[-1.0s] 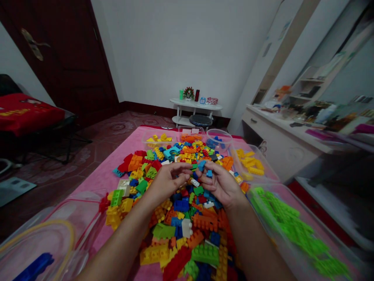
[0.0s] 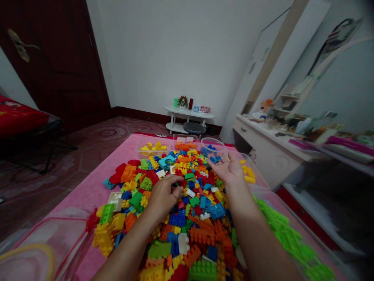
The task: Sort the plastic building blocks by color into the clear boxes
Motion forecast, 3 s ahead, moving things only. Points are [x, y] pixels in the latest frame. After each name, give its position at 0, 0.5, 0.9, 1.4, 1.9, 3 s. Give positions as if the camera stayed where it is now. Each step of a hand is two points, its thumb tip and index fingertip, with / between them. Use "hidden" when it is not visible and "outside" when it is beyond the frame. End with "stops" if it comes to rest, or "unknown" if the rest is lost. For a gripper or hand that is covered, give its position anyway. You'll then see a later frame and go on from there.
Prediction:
handful of small blue building blocks: [215, 159] [217, 145] [215, 150] hidden hidden hidden
left hand: [180, 188]/[185, 181] [179, 188]/[185, 182] [179, 188]/[185, 183] [180, 188]/[186, 183] [179, 189]/[185, 183] [173, 181]/[178, 177]
right hand: [227, 153]/[222, 151] [233, 136]/[217, 137] [220, 138]/[211, 142] [212, 158]/[211, 158] [203, 174]/[203, 172] [198, 169]/[200, 161]

